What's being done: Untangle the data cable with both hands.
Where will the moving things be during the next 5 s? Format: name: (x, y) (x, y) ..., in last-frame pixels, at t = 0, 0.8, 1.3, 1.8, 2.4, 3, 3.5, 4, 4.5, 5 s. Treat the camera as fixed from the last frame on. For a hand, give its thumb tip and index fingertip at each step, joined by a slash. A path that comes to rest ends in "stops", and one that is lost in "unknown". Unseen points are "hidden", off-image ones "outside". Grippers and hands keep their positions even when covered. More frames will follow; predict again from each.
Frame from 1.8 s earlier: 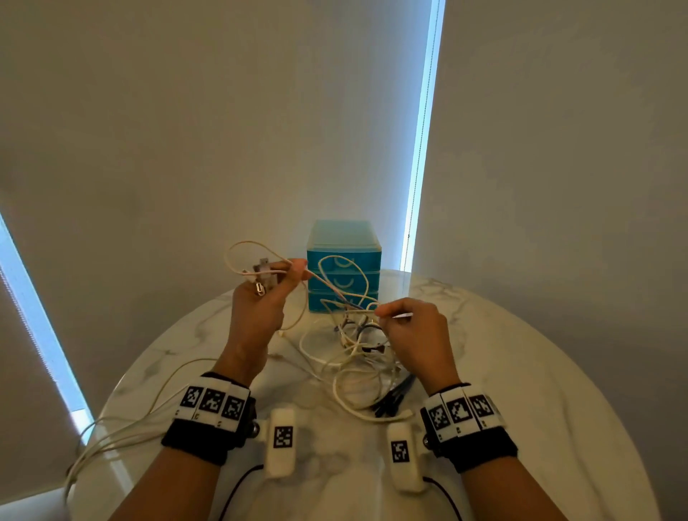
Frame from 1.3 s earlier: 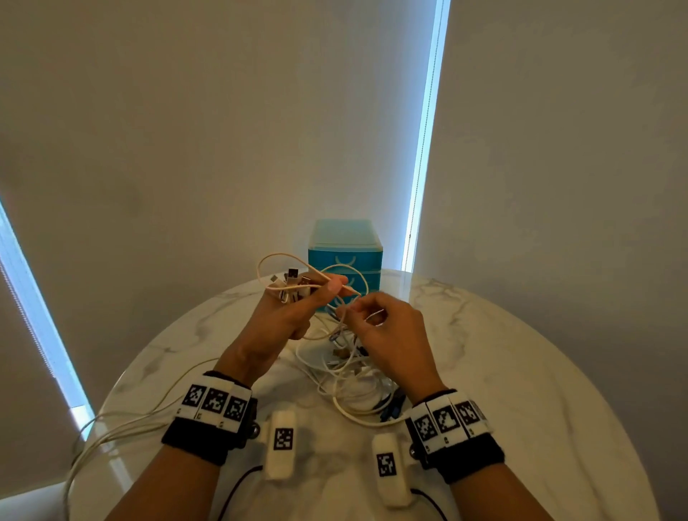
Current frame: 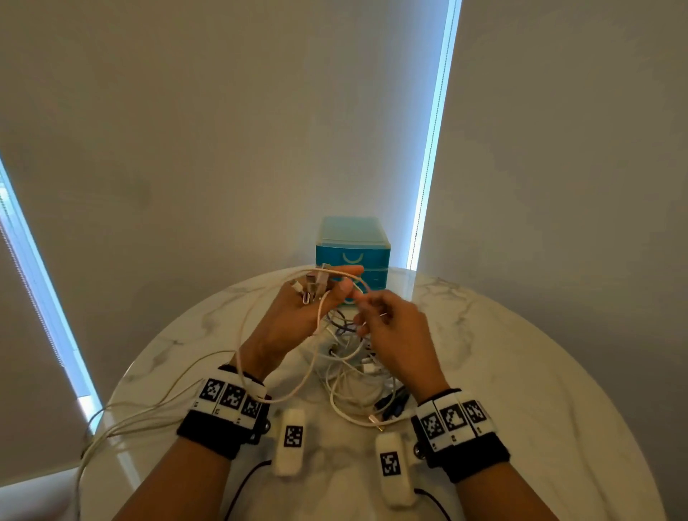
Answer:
tangle of white and dark cables: (360, 374) (360, 369) (358, 372) (362, 363) (358, 377) (350, 390) (358, 355) (356, 358) (362, 373) (365, 375)
bunch of white USB cables: (308, 288) (292, 283) (320, 298) (283, 291) (279, 288) (141, 405) (243, 269) (248, 252) (296, 291) (307, 308)
left hand: (342, 280)/(353, 272) (313, 267)/(329, 278) (350, 294)/(360, 296) (293, 286)/(314, 292) (295, 298)/(312, 304) (304, 319)/(302, 327) (269, 246)/(276, 281) (275, 229)/(261, 260) (321, 287)/(311, 309) (334, 309)/(320, 330)
right hand: (362, 298)/(359, 298) (375, 289)/(365, 270) (376, 293)/(363, 311) (411, 179)/(400, 174) (317, 315)/(315, 308) (253, 304)/(259, 298) (349, 248)/(337, 255) (336, 285)/(321, 283) (363, 334)/(358, 334) (378, 373)/(372, 363)

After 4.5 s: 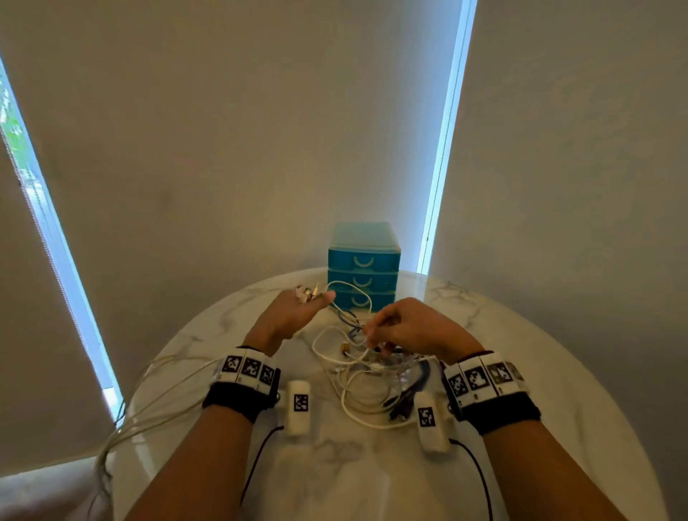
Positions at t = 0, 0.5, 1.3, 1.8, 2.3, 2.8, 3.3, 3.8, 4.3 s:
tangle of white and dark cables: (371, 374) (374, 375) (375, 341) (363, 356) (375, 361) (378, 384) (368, 381) (370, 366) (367, 365)
bunch of white USB cables: (308, 293) (319, 309) (301, 292) (315, 296) (301, 288) (353, 328) (331, 289) (268, 279) (265, 276)
white data cable: hidden hidden (379, 251) (347, 289) (344, 301) (379, 330) (350, 305) (343, 301) (328, 320)
left hand: (333, 290)/(322, 310) (345, 311)/(331, 331) (326, 276)/(333, 286) (348, 294)/(348, 301) (330, 275)/(333, 285) (382, 342)/(382, 342) (349, 280)/(354, 297) (282, 261)/(294, 279) (264, 260)/(271, 281)
right hand: (372, 335)/(367, 335) (386, 374)/(381, 364) (381, 213)/(393, 212) (363, 273)/(373, 270) (390, 311)/(399, 290) (378, 298)/(369, 309) (353, 311)/(343, 321) (378, 333)/(374, 324) (369, 320)/(384, 318)

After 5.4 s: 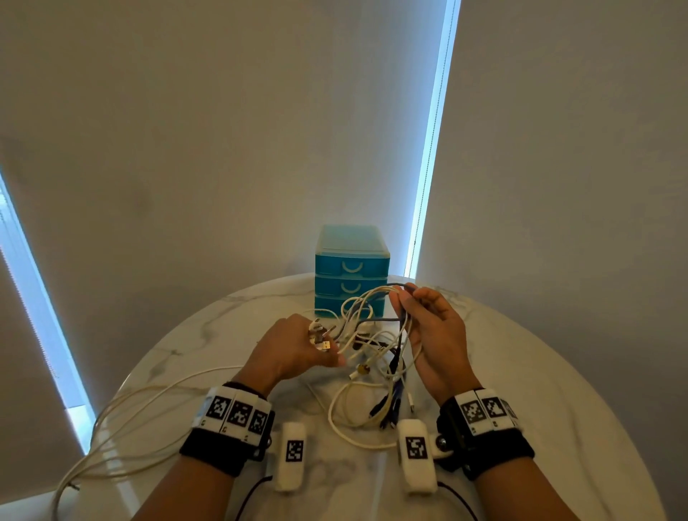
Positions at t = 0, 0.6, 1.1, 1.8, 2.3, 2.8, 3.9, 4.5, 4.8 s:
tangle of white and dark cables: (371, 360) (364, 363) (358, 373) (357, 355) (355, 348) (356, 358) (354, 364) (354, 377) (349, 377)
bunch of white USB cables: (320, 337) (296, 298) (313, 311) (298, 302) (296, 297) (302, 302) (308, 313) (317, 310) (299, 299)
white data cable: (360, 303) (358, 306) (370, 330) (364, 317) (357, 319) (363, 331) (379, 290) (377, 293) (338, 274)
left hand: (347, 358)/(333, 353) (331, 295)/(332, 299) (349, 308)/(349, 316) (328, 295)/(330, 299) (321, 286)/(325, 292) (326, 289)/(323, 319) (339, 310)/(338, 309) (357, 312)/(356, 304) (335, 291)/(335, 291)
right hand: (405, 298)/(409, 296) (401, 312)/(396, 306) (378, 308)/(386, 308) (378, 298)/(385, 287) (377, 304)/(388, 290) (391, 316)/(386, 308) (426, 273)/(412, 274) (413, 274)/(407, 274) (407, 279)/(379, 288)

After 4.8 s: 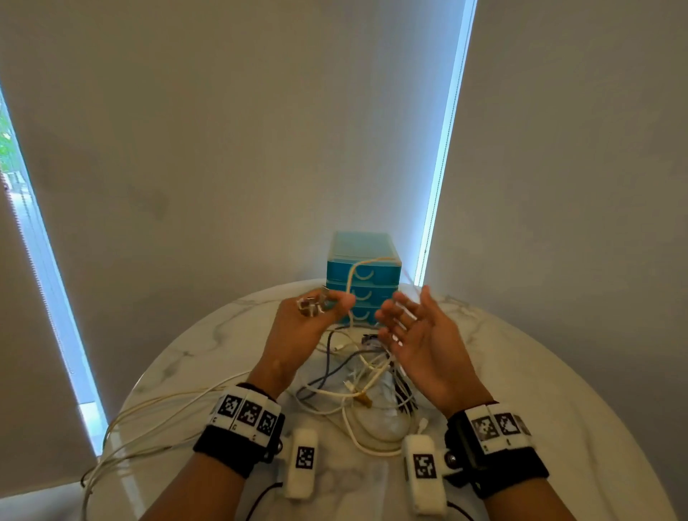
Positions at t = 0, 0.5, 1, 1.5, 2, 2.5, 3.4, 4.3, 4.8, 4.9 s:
tangle of white and dark cables: (360, 385) (364, 382) (365, 384) (362, 388) (356, 370) (364, 387) (362, 394) (365, 391) (359, 387) (356, 396)
bunch of white USB cables: (312, 305) (318, 311) (324, 315) (317, 305) (309, 300) (329, 319) (325, 326) (330, 337) (306, 298) (309, 298)
white data cable: (351, 281) (376, 284) (390, 280) (371, 294) (372, 281) (386, 291) (385, 316) (453, 315) (354, 302) (355, 288)
left hand: (348, 298)/(348, 298) (354, 307)/(354, 300) (357, 328)/(357, 310) (351, 301)/(351, 308) (340, 286)/(344, 304) (366, 336)/(362, 321) (358, 318)/(359, 338) (358, 335)/(350, 350) (339, 287)/(342, 298) (344, 287)/(349, 295)
right hand: (420, 288)/(392, 297) (398, 297)/(390, 300) (420, 289)/(407, 292) (382, 312)/(386, 313) (392, 297)/(387, 302) (413, 286)/(400, 288) (403, 302)/(395, 309) (488, 277)/(485, 272) (422, 293)/(420, 291) (364, 321)/(363, 320)

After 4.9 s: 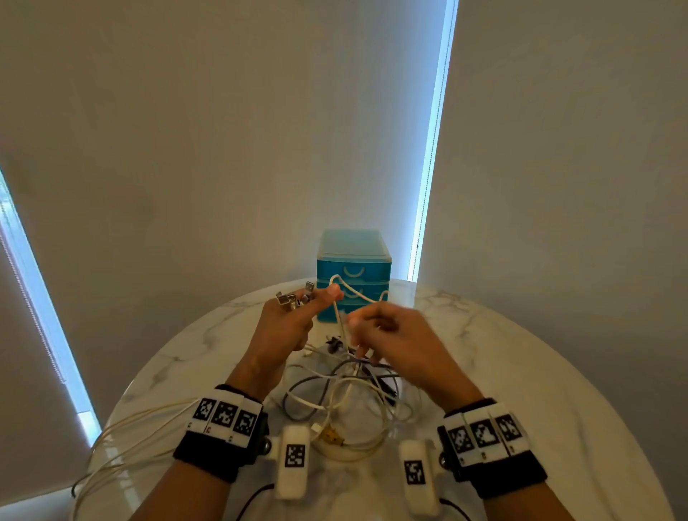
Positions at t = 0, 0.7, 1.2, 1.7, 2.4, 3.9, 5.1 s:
tangle of white and dark cables: (346, 395) (339, 377) (338, 349) (342, 378) (351, 379) (368, 306) (352, 347)
bunch of white USB cables: (296, 298) (244, 276) (255, 279) (272, 286) (216, 252) (302, 271) (269, 266)
white data cable: (342, 286) (297, 275) (335, 259) (374, 317) (280, 343) (345, 198) (311, 249)
left hand: (331, 286)/(336, 294) (280, 258)/(292, 252) (287, 260)/(297, 255) (302, 266)/(292, 298) (237, 228)/(244, 258) (333, 259)/(338, 266) (302, 248)/(308, 260)
right hand: (353, 320)/(352, 318) (385, 325)/(400, 314) (354, 259)/(358, 278) (377, 267)/(392, 297) (316, 346)/(325, 316) (363, 194)/(371, 222) (349, 302)/(383, 277)

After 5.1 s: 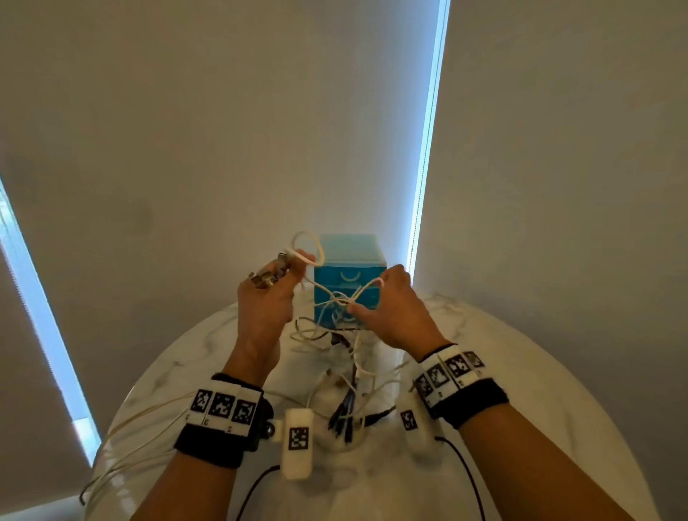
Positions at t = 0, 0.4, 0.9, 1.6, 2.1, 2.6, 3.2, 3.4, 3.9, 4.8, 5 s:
tangle of white and dark cables: (349, 349) (347, 347) (350, 345) (349, 359) (346, 365) (353, 353) (348, 354) (348, 354) (348, 354) (362, 364) (357, 364)
bunch of white USB cables: (270, 273) (242, 267) (288, 276) (269, 271) (248, 267) (320, 314) (273, 291) (257, 283) (219, 277) (314, 319) (292, 310)
white data cable: (310, 256) (265, 247) (318, 270) (294, 278) (278, 265) (364, 246) (399, 243) (330, 401) (286, 393) (304, 396) (300, 396)
left hand: (301, 255)/(306, 266) (272, 246)/(282, 245) (323, 266)/(321, 265) (300, 262)/(310, 259) (274, 256)/(283, 247) (348, 321)/(355, 311) (298, 287)/(300, 299) (280, 297)/(273, 295) (245, 277)/(241, 275) (332, 331)/(327, 338) (317, 313)/(308, 325)
right hand: (346, 306)/(379, 282) (357, 327)/(365, 269) (372, 231)/(366, 246) (368, 334)/(372, 313) (327, 315)/(337, 297) (410, 191)/(398, 203) (462, 215)/(446, 215) (505, 234)/(491, 224) (352, 226)/(338, 228) (371, 304)/(361, 305) (356, 348)/(354, 337)

